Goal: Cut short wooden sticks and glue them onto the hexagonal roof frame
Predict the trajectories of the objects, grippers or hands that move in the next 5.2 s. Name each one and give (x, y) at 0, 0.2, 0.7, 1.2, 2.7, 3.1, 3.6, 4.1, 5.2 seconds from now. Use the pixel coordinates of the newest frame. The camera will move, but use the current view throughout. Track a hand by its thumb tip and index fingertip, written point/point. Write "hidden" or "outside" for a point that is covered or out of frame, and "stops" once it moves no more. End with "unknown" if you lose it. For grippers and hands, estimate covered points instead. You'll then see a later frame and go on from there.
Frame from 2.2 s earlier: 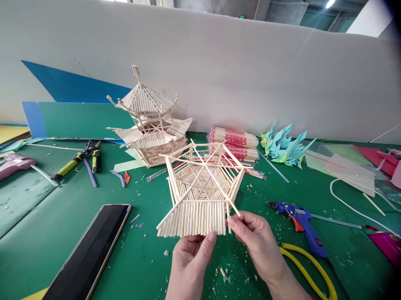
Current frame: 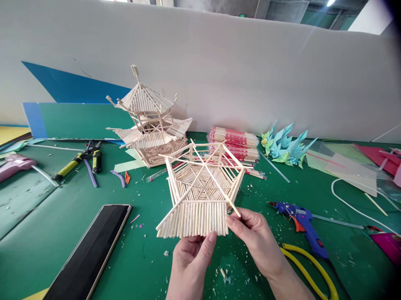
short wooden stick: (203, 247) (203, 247) (203, 247) (203, 247) (203, 247) (203, 247) (203, 247) (203, 247) (235, 268)
left hand: (218, 232)/(214, 236) (218, 231)/(214, 236) (219, 234)/(214, 240) (218, 235)/(213, 244) (205, 259)/(203, 268) (188, 275)/outside (203, 250)/(205, 249) (204, 253)/(210, 254) (240, 279)/(235, 280)
right hand: (227, 217)/(234, 233) (227, 218)/(234, 233) (227, 220)/(234, 238) (227, 219)/(235, 236) (244, 228)/(237, 231) (298, 239)/(295, 235) (293, 200)/(290, 194) (262, 182)/(260, 180) (242, 276)/(232, 266)

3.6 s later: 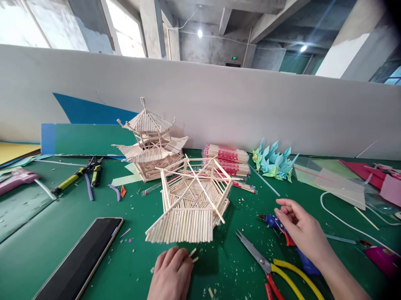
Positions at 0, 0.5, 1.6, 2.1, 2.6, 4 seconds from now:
short wooden stick: (195, 260) (195, 260) (221, 282) (227, 267) (225, 262) (220, 242)
left hand: (192, 265)/(195, 265) (193, 268)/(199, 271) (221, 284)/(217, 286) (224, 271)/(228, 299) (225, 267)/(223, 291) (219, 255)/(220, 270)
right hand: (277, 210)/(276, 205) (251, 194)/(249, 192) (223, 282)/(216, 274) (235, 249)/(234, 263) (235, 251)/(241, 274) (217, 241)/(224, 257)

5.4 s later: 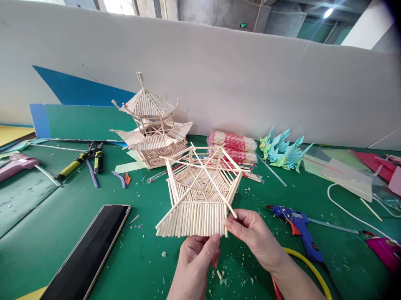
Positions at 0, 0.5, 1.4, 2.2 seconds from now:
short wooden stick: (226, 222) (226, 222) (238, 255) (247, 285)
left hand: (220, 234)/(219, 249) (220, 234)/(220, 250) (235, 260)/(242, 281) (252, 287)/outside
right hand: (224, 222)/(232, 234) (225, 220)/(233, 232) (234, 266)/(235, 279) (301, 278)/(298, 262)

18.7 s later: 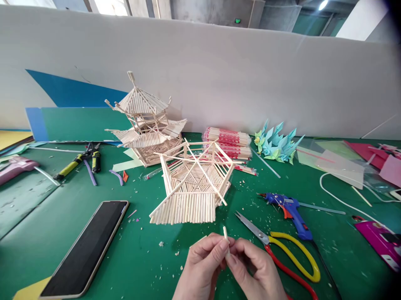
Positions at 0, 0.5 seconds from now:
short wooden stick: (226, 238) (221, 217)
left hand: (228, 243)/(230, 244) (210, 231)/(211, 227)
right hand: (226, 255)/(226, 267) (221, 221)/(228, 239)

